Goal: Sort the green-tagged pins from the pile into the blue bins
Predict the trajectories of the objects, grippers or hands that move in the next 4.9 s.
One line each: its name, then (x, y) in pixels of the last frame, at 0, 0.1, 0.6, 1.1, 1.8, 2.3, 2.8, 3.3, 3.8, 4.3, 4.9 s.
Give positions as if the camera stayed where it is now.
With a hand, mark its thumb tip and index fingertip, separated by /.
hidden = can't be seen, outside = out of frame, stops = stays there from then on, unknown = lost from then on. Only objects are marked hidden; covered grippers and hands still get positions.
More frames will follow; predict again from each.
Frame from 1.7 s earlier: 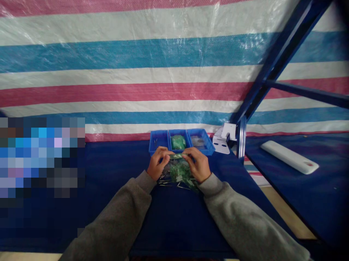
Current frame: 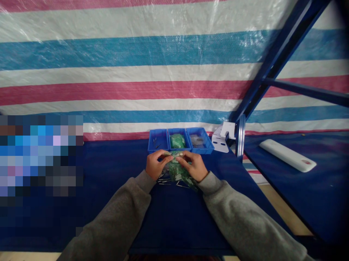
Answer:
small green plastic bag: (175, 156) (176, 156) (176, 156) (176, 155) (176, 157) (174, 153) (175, 157) (175, 155) (174, 157) (176, 153) (190, 138)
left hand: (173, 157)/(171, 156) (174, 158)/(173, 155) (174, 158)/(174, 158) (174, 159)/(174, 157) (172, 156)/(173, 153) (172, 156)/(168, 147) (173, 155)/(170, 154) (170, 155)/(170, 157) (170, 154)/(169, 150) (171, 156)/(170, 156) (166, 151)/(166, 150)
right hand: (178, 158)/(179, 162) (179, 157)/(181, 162) (179, 157)/(182, 161) (180, 156)/(182, 160) (184, 156)/(180, 154) (183, 157)/(178, 148) (183, 155)/(179, 155) (182, 155)/(182, 155) (180, 155)/(178, 154) (183, 153)/(182, 154) (193, 137)/(193, 139)

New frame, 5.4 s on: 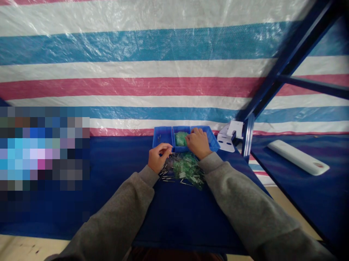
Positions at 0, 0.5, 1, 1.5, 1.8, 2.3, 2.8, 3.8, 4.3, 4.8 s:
small green plastic bag: hidden hidden hidden hidden hidden hidden (180, 165) (180, 152) stops
left hand: (172, 149)/(172, 149) (171, 149)/(172, 149) (172, 150)/(172, 149) (172, 150)/(172, 150) (172, 150)/(173, 150) (172, 150)/(172, 149) (172, 150)/(172, 150) (177, 154)/(177, 155) (181, 158)/(180, 156) (179, 154)/(175, 163)
right hand: (187, 136)/(189, 139) (180, 165)/(183, 158) (182, 159)/(185, 156) (184, 157)/(188, 156) (186, 157)/(188, 157) (179, 166)/(186, 159) (183, 164)/(184, 164) (183, 155)/(183, 152) (184, 155)/(184, 158) (188, 155)/(181, 150)

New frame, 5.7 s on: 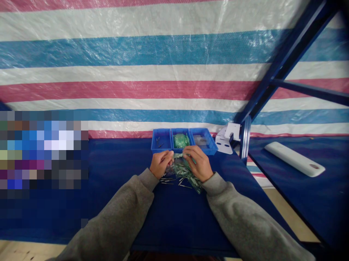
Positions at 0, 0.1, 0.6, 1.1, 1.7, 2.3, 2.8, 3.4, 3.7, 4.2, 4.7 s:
left hand: (173, 154)/(173, 160) (173, 154)/(174, 152) (177, 156)/(174, 153) (177, 157)/(177, 156) (174, 154)/(175, 153) (176, 154)/(172, 149) (178, 158)/(176, 161) (178, 157)/(178, 160) (177, 157)/(176, 156) (181, 162)/(180, 152) (171, 150)/(173, 161)

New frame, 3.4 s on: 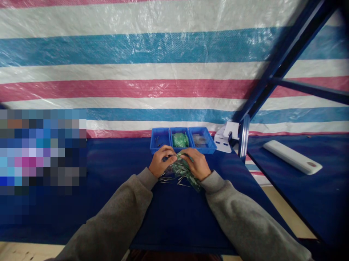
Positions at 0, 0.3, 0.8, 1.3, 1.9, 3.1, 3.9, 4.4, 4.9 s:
small green plastic bag: (177, 157) (175, 154) (176, 155) (173, 150) (178, 154) (174, 152) (177, 154) (177, 155) (183, 151)
left hand: (176, 156)/(177, 159) (176, 156)/(175, 155) (180, 161)/(179, 151) (170, 149)/(171, 160) (177, 157)/(175, 151) (175, 152)/(174, 160) (176, 156)/(174, 152) (176, 157)/(176, 156) (171, 151)/(171, 147)
right hand: (182, 157)/(179, 155) (181, 156)/(179, 150) (183, 154)/(185, 152) (182, 159)/(178, 148) (186, 152)/(183, 153) (185, 156)/(179, 147) (182, 157)/(181, 156) (180, 158)/(180, 158) (187, 149)/(187, 150)

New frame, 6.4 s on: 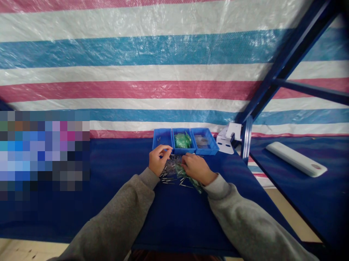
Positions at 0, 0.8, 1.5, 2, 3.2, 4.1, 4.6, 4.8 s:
left hand: (173, 151)/(173, 150) (179, 157)/(181, 156) (176, 155)/(175, 163) (179, 157)/(178, 158) (177, 155)/(175, 149) (177, 154)/(177, 154) stops
right hand: (183, 165)/(184, 165) (186, 154)/(185, 154) (184, 157)/(182, 156) (185, 155)/(184, 160) (182, 159)/(181, 159) (187, 154)/(186, 153) (186, 154)/(185, 157) (186, 154)/(184, 155)

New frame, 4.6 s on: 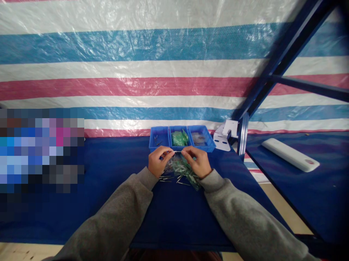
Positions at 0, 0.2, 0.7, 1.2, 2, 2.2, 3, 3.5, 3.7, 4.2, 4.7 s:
thin metal pin: (178, 152) (177, 151) (173, 152) (175, 154) hidden hidden (176, 154) (165, 142) (161, 138) stops
left hand: (174, 153)/(173, 153) (173, 153)/(173, 151) (174, 155)/(173, 155) (175, 156)/(178, 154) (177, 156)/(178, 154) (175, 155)/(176, 155) (173, 153)/(175, 151) (162, 135)/(163, 126) (165, 147)/(167, 142) (179, 183)/(177, 157) (178, 175)/(177, 157)
right hand: (182, 153)/(182, 155) (182, 152)/(180, 153) (187, 149)/(183, 150) (187, 149)/(184, 150) (187, 149)/(183, 149) (187, 149)/(184, 149) (181, 155)/(180, 156) (185, 152)/(182, 154) (185, 151)/(183, 153) (183, 184)/(184, 157) (183, 178)/(187, 155)

